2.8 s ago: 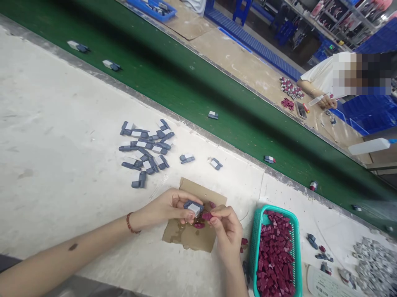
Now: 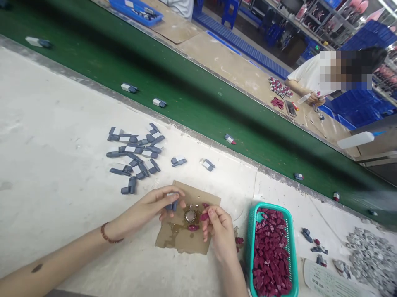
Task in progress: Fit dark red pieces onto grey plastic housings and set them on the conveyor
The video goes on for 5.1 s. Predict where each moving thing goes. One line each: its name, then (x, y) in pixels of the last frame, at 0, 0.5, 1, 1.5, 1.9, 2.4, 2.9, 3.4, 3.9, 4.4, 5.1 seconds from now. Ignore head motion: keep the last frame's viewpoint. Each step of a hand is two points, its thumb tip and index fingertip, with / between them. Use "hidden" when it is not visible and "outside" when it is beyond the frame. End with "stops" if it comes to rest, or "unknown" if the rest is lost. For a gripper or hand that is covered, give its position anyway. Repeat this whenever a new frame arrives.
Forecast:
grey plastic housing: (174, 202) (175, 201) (177, 205) (179, 213) (178, 217) (200, 233) (251, 153) (262, 155) stops
grey plastic housing: (159, 103) (159, 103) (159, 103) (159, 103) (159, 103) (159, 103) (159, 103) (231, 144) (222, 187) (181, 203) (185, 210)
dark red plastic piece: (204, 217) (184, 212) (189, 208) (185, 210) (183, 214) (211, 235) (259, 155) (265, 153) stops
dark red plastic piece: hidden hidden hidden hidden hidden hidden hidden hidden (266, 232) (188, 219) (200, 214)
left hand: (185, 195)/(185, 198) (181, 205)/(186, 206) (181, 210)/(191, 208) (184, 218)/(190, 215) (184, 220)/(188, 221) (197, 238)/(194, 245) (239, 150)/(236, 151) (223, 142)/(223, 141) (212, 184)/(213, 171) (186, 204)/(186, 196) (185, 214)/(191, 209)
right hand: (210, 207)/(202, 215) (192, 210)/(192, 225) (194, 209)/(195, 223) (196, 207)/(193, 219) (189, 211)/(185, 223) (204, 232)/(194, 242) (262, 217)/(257, 216) (262, 224)/(252, 217) (262, 228)/(256, 222) (193, 213)/(189, 227) (207, 207)/(201, 214)

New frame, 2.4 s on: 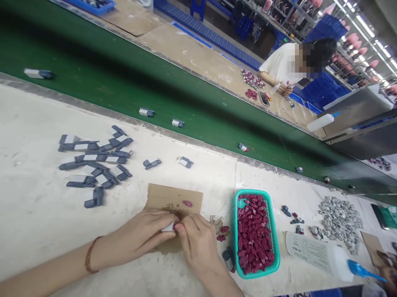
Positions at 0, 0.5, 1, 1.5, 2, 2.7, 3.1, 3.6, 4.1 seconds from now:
grey plastic housing: (169, 226) (215, 141) (223, 140) stops
grey plastic housing: (178, 123) (178, 123) (196, 133) (178, 171) (151, 199) (155, 208) (155, 209) (163, 216) (205, 137)
dark red plastic piece: (176, 224) (222, 141) (228, 138) (228, 138) (228, 138) (228, 138) (228, 138) (228, 138) hidden
dark red plastic piece: hidden hidden hidden (237, 212) (158, 216) (168, 207) (160, 206) (172, 215) (212, 140)
left hand: (175, 232)/(174, 240) (215, 141)/(212, 143) (198, 136)/(198, 135) (183, 177)/(187, 165) (160, 202)/(162, 194) (162, 212)/(168, 207) (162, 213)/(168, 210) (162, 219)/(169, 215) (210, 138)/(209, 135)
right hand: (179, 225)/(173, 237) (243, 201)/(239, 201) (244, 207)/(234, 203) (239, 210)/(234, 206) (171, 210)/(170, 224) (183, 201)/(180, 209) (175, 202)/(171, 213) (181, 213)/(173, 221) (251, 204)/(241, 199)

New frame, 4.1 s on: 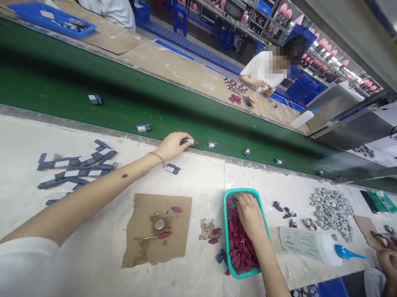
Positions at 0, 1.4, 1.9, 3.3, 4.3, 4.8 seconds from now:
grey plastic housing: (187, 141) (260, 151) stops
grey plastic housing: (213, 145) (140, 204) (141, 204) (144, 220) (186, 136) (186, 136)
grey plastic housing: (144, 128) (144, 128) (144, 128) (144, 128) (144, 128) (232, 148)
dark red plastic piece: (195, 143) (254, 151) stops
dark red plastic piece: hidden (170, 215) (153, 221) (149, 218) (180, 158) (192, 136)
left hand: (194, 141)/(194, 139) (147, 207)/(148, 204) (146, 208)/(147, 203) (150, 223)/(159, 222) (203, 138)/(204, 135) (234, 151)/(233, 148)
right hand: (240, 201)/(231, 197) (174, 217)/(172, 216) (159, 222)/(150, 223) (158, 221)/(149, 224) (235, 204)/(230, 204) (236, 210)/(231, 204)

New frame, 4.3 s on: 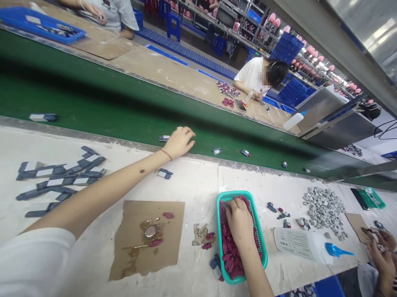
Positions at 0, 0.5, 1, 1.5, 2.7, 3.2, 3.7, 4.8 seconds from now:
grey plastic housing: (217, 151) (220, 152) (153, 198) (148, 217) (150, 200) (185, 172) (214, 148) (214, 148)
grey plastic housing: (190, 132) (190, 132) (190, 132) (190, 132) (190, 132) (190, 132) hidden (104, 203)
dark red plastic piece: (170, 163) (182, 140) (182, 140) (182, 140) (182, 140) (182, 140) hidden hidden
dark red plastic piece: hidden (224, 208) (202, 214) (176, 221) (163, 203) hidden hidden (256, 160)
dark red plastic piece: hidden hidden hidden hidden hidden hidden (243, 207) (133, 226)
left hand: (195, 141)/(197, 138) (226, 154)/(226, 151) (143, 199)/(146, 194) (136, 220)/(140, 212) (155, 205)/(161, 199) (215, 146)/(215, 142) (238, 150)/(239, 145) (121, 205)/(130, 201)
right hand: (229, 207)/(224, 207) (227, 212)/(223, 207) (153, 226)/(144, 234) (155, 219)/(153, 221) (205, 213)/(195, 210) (231, 205)/(224, 206) (242, 209)/(238, 208) (150, 234)/(140, 230)

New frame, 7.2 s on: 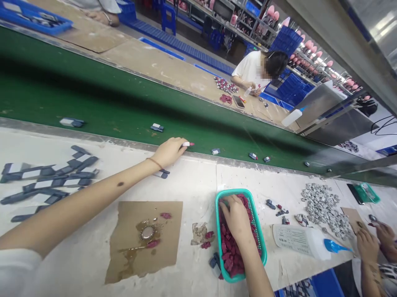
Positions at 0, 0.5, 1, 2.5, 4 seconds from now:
grey plastic housing: (185, 144) (198, 150) stops
grey plastic housing: (216, 151) (200, 149) (178, 146) (156, 149) (156, 149)
grey plastic housing: (158, 127) (158, 127) (158, 127) (131, 206) (133, 228)
dark red plastic piece: (191, 144) (205, 151) (205, 151) (205, 151) hidden
dark red plastic piece: hidden (227, 201) (206, 209) (143, 224) (142, 224)
left hand: (187, 147)/(190, 147) (231, 156)/(231, 151) (179, 149)/(181, 149) (126, 201)/(129, 200) (137, 230)/(144, 236)
right hand: (223, 202)/(218, 202) (230, 199)/(225, 197) (206, 207)/(201, 206) (146, 219)/(146, 232) (144, 215)/(146, 228)

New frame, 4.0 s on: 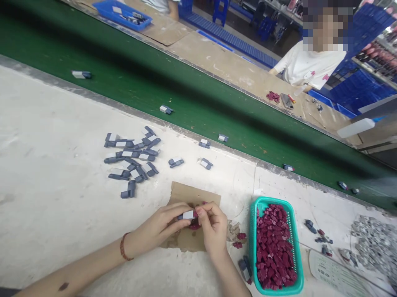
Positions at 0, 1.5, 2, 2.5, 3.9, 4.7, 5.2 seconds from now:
grey plastic housing: (187, 215) (240, 140) stops
grey plastic housing: (223, 138) (251, 153) (213, 173) (175, 194) (182, 214) (213, 165) (238, 141)
grey plastic housing: (166, 110) (166, 110) (166, 110) (166, 110) (166, 110) (166, 110) (261, 153)
dark red plastic piece: (195, 214) (244, 137) (244, 137) (244, 137) (244, 137) (244, 137) hidden
dark red plastic piece: hidden (283, 234) (193, 219) (190, 216) (190, 215) (222, 165) hidden
left hand: (190, 218)/(193, 224) (249, 154)/(250, 154) (221, 162)/(215, 171) (187, 196)/(192, 186) (187, 217)/(202, 196) (220, 170)/(222, 162) (257, 157)/(261, 151)
right hand: (197, 207)/(196, 218) (287, 233)/(281, 232) (197, 216)/(190, 222) (193, 214)/(187, 223) (195, 210)/(189, 216) (266, 219)/(259, 212) (271, 217)/(267, 213)

